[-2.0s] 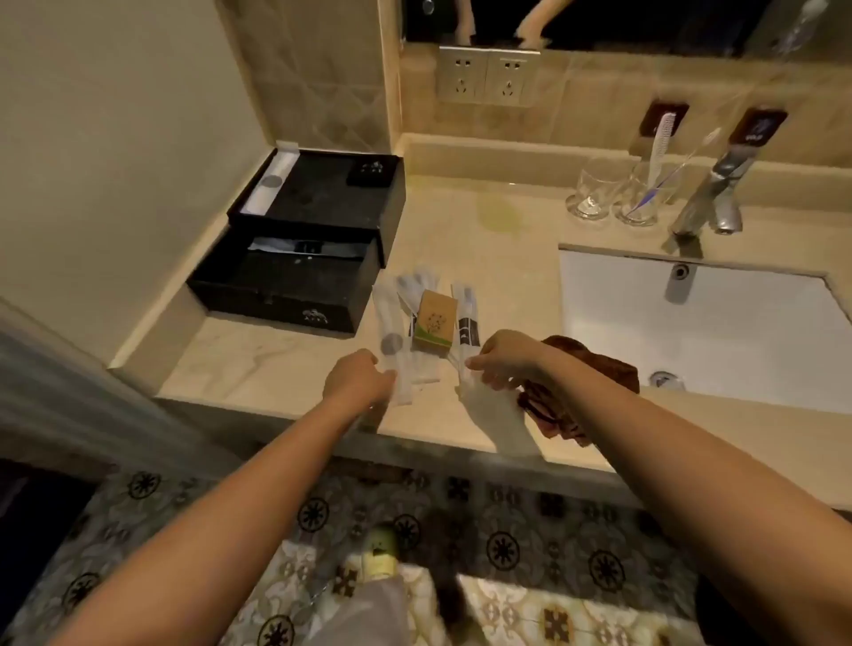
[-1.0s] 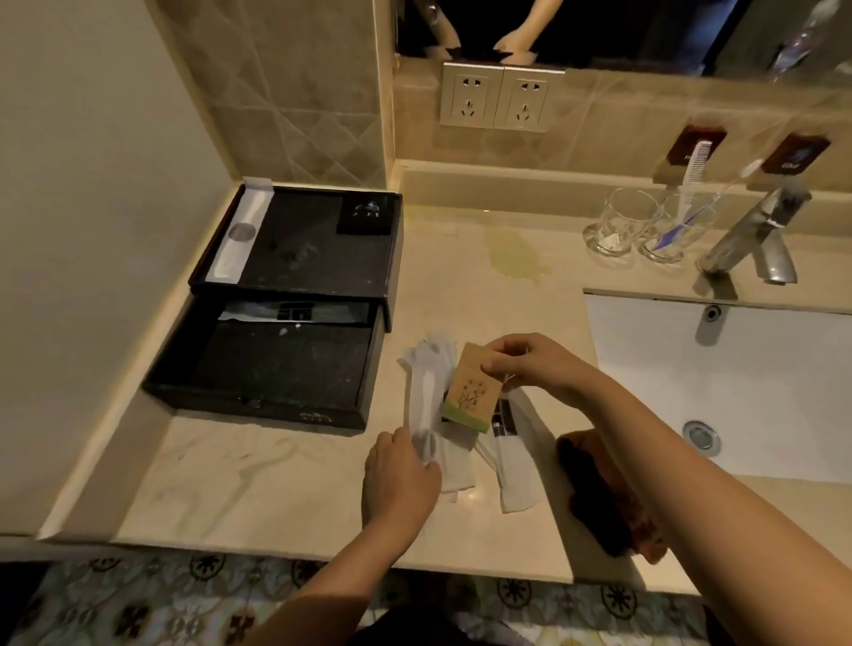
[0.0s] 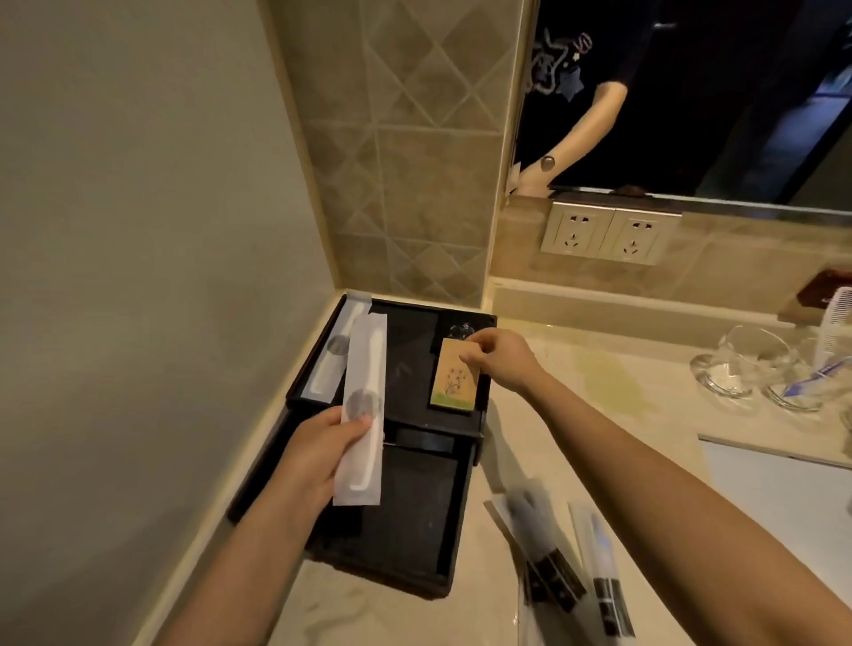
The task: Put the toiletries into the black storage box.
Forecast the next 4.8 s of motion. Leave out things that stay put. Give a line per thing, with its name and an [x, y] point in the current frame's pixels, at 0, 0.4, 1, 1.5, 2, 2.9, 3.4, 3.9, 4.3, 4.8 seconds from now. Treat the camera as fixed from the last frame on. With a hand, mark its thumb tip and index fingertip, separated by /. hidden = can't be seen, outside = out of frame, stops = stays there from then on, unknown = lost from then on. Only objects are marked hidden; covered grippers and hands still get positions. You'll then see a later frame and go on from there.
small brown and green carton: [455, 374] [452, 395] [446, 391] [445, 391] [454, 393] stops
white comb packet with round label: [363, 406] [366, 372] [392, 354] stops
toothbrush packet with black label: [611, 599] [611, 599] [611, 599] [611, 599] [611, 599] [613, 576] [610, 573] [458, 456] [361, 465] [366, 454]
toothbrush packet with black label: [558, 578] [558, 578] [558, 578] [558, 578] [558, 578] [552, 561] [551, 567] [346, 513] [276, 515] [290, 520]
toothbrush packet with black label: [537, 590] [537, 590] [537, 590] [537, 590] [537, 590] [538, 578] [539, 571] [337, 522] [271, 524] [285, 529]
toothbrush packet with black label: hidden hidden hidden hidden hidden hidden [535, 582] [330, 534] [263, 534] [277, 539]
left hand: [369, 418]/[371, 416] [368, 382]/[372, 380] [392, 365]/[377, 330] [394, 375]/[396, 352] [453, 425]/[468, 406] [565, 578]/[526, 540] [567, 566]/[550, 535] [334, 497]/[349, 479] [271, 514]/[282, 484] [286, 516]/[292, 484]
right hand: [461, 352]/[465, 344] [447, 371]/[458, 344] [429, 400]/[449, 350] [431, 399]/[451, 350] [578, 446]/[580, 437] [604, 583]/[614, 584] [623, 564]/[611, 533] [454, 436]/[451, 452] [380, 460]/[372, 466] [385, 448]/[375, 438]

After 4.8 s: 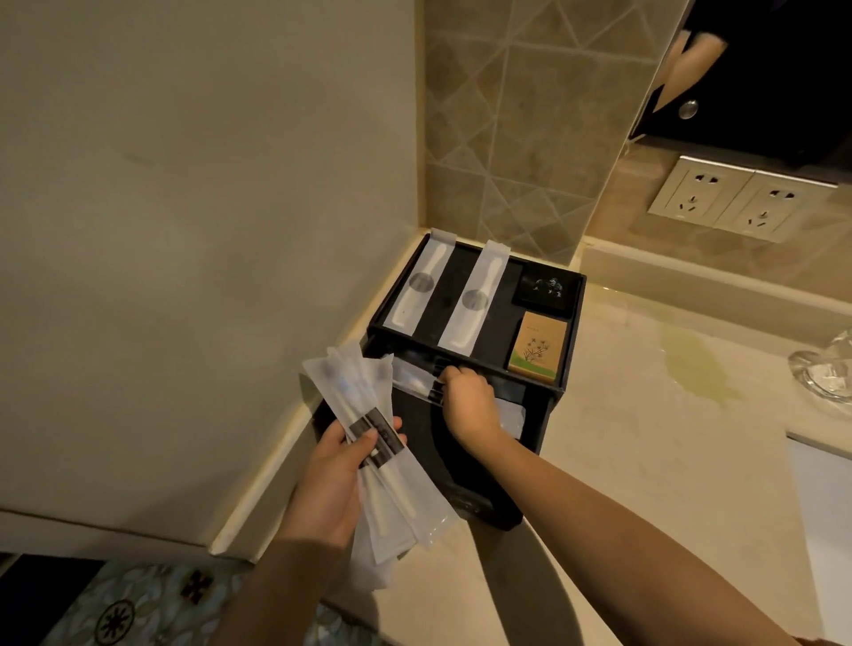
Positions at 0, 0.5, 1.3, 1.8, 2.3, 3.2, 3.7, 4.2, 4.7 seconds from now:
toothbrush packet with black label: [378, 434] [373, 434] [379, 432] [390, 419] [432, 416] [443, 423] [434, 394] [433, 392] hidden
toothbrush packet with black label: [370, 442] [366, 442] [369, 440] [376, 429] [385, 417] [348, 443] [351, 448] [366, 434] [414, 399]
toothbrush packet with black label: [363, 449] [359, 449] [365, 448] [372, 435] [390, 433] [347, 454] [347, 459] [366, 445] [411, 411]
left hand: [373, 430]/[380, 403] [368, 429]/[374, 404] [371, 423]/[380, 402] [390, 418]/[389, 390] [408, 411]/[402, 381] [351, 431]/[359, 411] [356, 435]/[361, 412] [369, 425]/[371, 402] [413, 401]/[407, 369]
right hand: [456, 389]/[446, 378] [434, 409]/[419, 377] [436, 419]/[433, 384] [425, 401]/[413, 402] [444, 429]/[449, 441] [452, 413]/[453, 422] [451, 388]/[448, 385] [430, 420]/[426, 399] [416, 421]/[426, 403]

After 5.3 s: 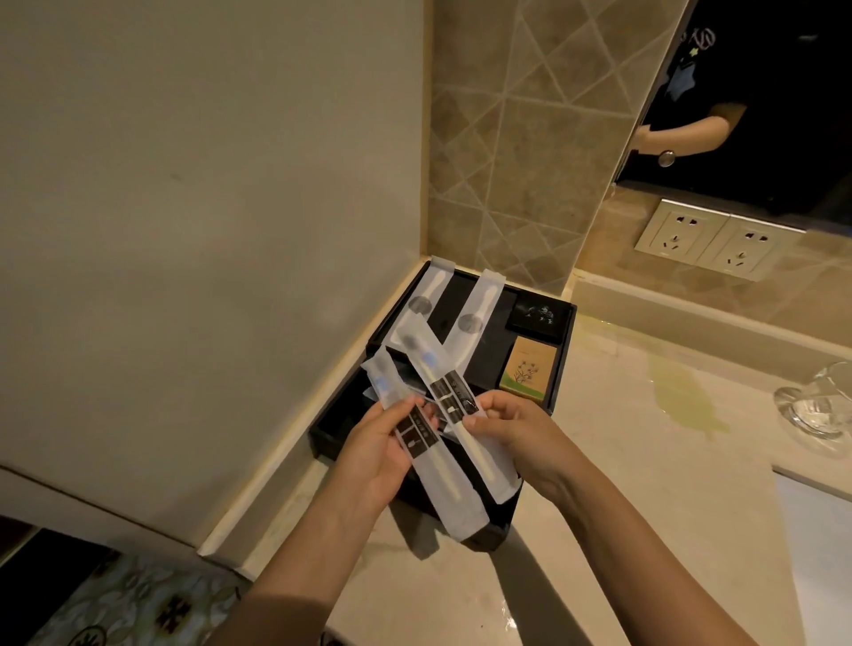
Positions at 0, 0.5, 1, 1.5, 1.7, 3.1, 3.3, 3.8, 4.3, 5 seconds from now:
toothbrush packet with black label: [454, 397] [454, 427] [448, 435] [452, 436] [448, 444] [415, 426] [410, 426] [412, 428] [417, 434] [417, 434]
toothbrush packet with black label: [415, 432] [417, 443] [395, 436] [369, 448] [351, 455] [350, 456] [351, 458] [352, 458] [366, 438] [439, 415]
left hand: [419, 400]/[420, 386] [428, 406]/[423, 394] [398, 396]/[391, 387] [369, 410]/[370, 404] [343, 420]/[352, 415] [340, 422]/[348, 412] [342, 423]/[349, 413] [344, 423]/[352, 413] [354, 410]/[362, 393] [404, 378]/[403, 370]
right hand: [459, 420]/[461, 418] [449, 407]/[448, 420] [432, 417]/[432, 426] [441, 422]/[438, 436] [441, 436]/[444, 451] [379, 423]/[382, 383] [377, 422]/[381, 382] [393, 437]/[385, 418] [391, 400]/[386, 407] [437, 401]/[430, 413]

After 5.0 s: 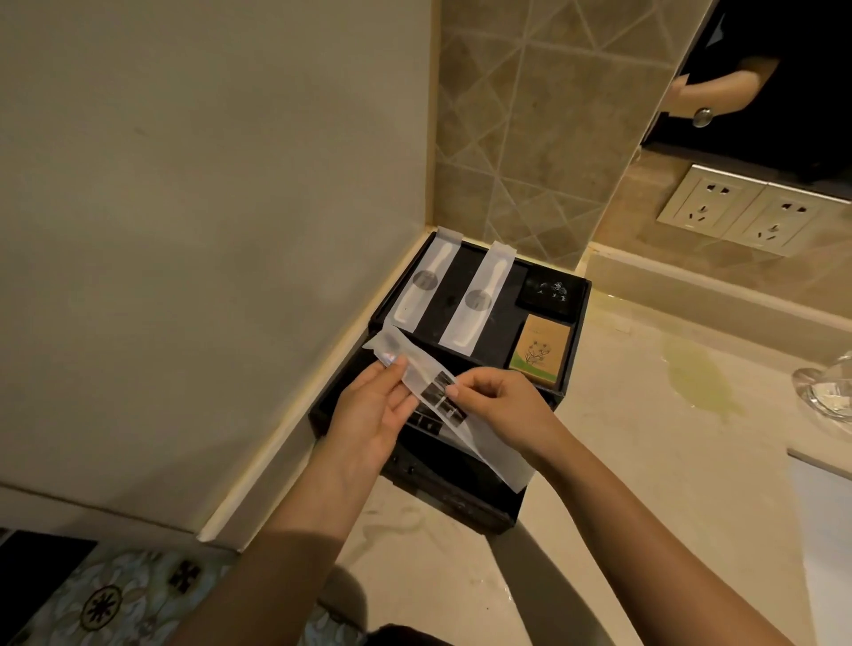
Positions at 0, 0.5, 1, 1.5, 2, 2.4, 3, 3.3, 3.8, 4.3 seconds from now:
toothbrush packet with black label: [446, 398] [452, 415] [406, 445] [408, 439] stops
black storage box drawer: [426, 440] [426, 440] [426, 440] [426, 440] [426, 440] [430, 424] [430, 422] [431, 425] [430, 421] [436, 410]
left hand: [409, 359]/[408, 350] [376, 372]/[379, 366] [352, 413]/[345, 381] [350, 417]/[345, 385] [351, 414]/[348, 378] [424, 335]/[424, 292] [454, 340]/[458, 303] stops
right hand: [444, 385]/[436, 397] [450, 402]/[446, 415] [409, 439]/[411, 456] [414, 428]/[420, 424] [417, 422]/[423, 415] [415, 473]/[425, 460] [411, 478]/[430, 483] [402, 470]/[430, 485] [402, 462]/[431, 479] [415, 443]/[443, 460]

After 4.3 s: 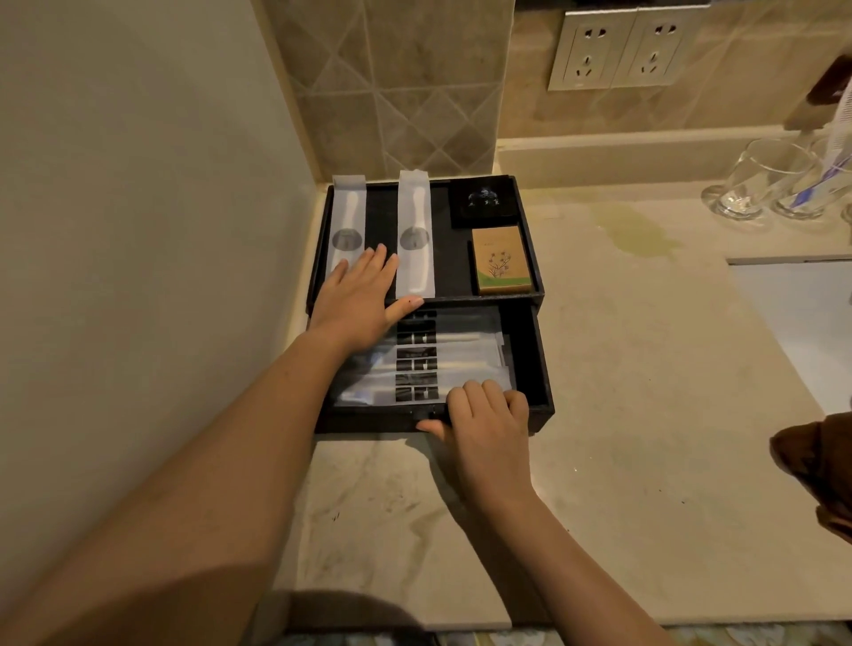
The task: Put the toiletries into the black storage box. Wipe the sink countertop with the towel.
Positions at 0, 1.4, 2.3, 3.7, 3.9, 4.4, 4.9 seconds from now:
black storage box drawer: [430, 368] [430, 320] [422, 329] stops
brown towel: [820, 469] [820, 469] [820, 469] outside outside outside outside
left hand: [415, 294]/[394, 248] [419, 294]/[395, 249] [442, 338]/[404, 292] [685, 425]/[674, 377] [693, 451]/[687, 396] outside outside
right hand: [425, 412]/[459, 415] [439, 318]/[480, 317] [615, 371]/[628, 340] outside outside outside outside

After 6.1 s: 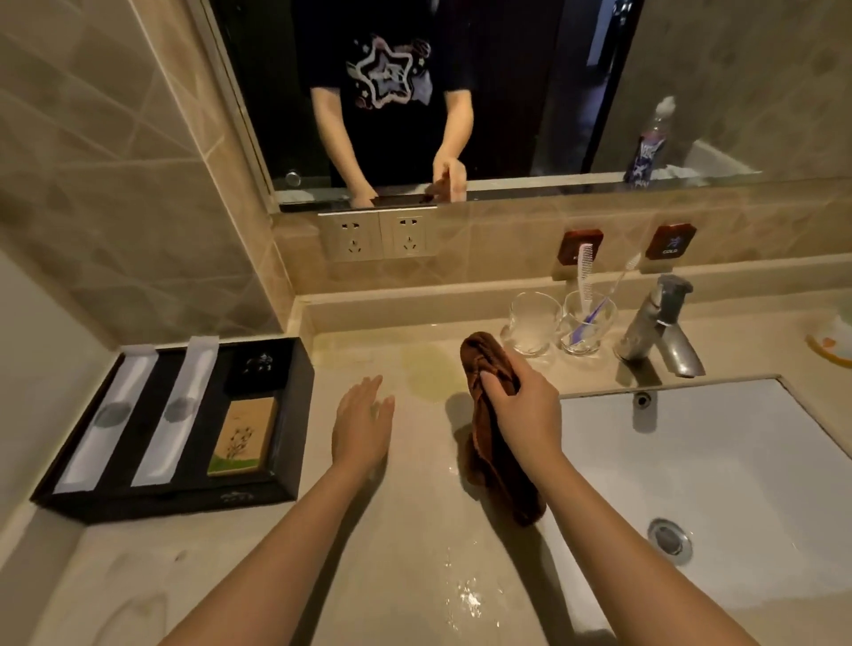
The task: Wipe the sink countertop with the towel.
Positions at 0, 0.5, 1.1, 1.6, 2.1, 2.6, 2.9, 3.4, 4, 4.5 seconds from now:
brown towel: [498, 426] [470, 394] [457, 370] [410, 363] [368, 370] [397, 365] [428, 369] [463, 424] [434, 392] [454, 349]
left hand: [388, 393]/[378, 374] [375, 410]/[356, 383] [373, 413]/[358, 394] [364, 418]/[347, 411] [366, 444]/[340, 418] [367, 442]/[342, 420] [366, 442]/[342, 421] [365, 436]/[338, 409] [363, 436]/[339, 408] [365, 442]/[342, 423]
right hand: [488, 369]/[493, 344] [478, 333]/[505, 330] [424, 331]/[434, 320] [381, 324]/[387, 309] [319, 356]/[315, 335] [363, 345]/[356, 325] [406, 348]/[405, 326] [452, 368]/[460, 353] [416, 391]/[434, 361] [446, 341]/[463, 334]

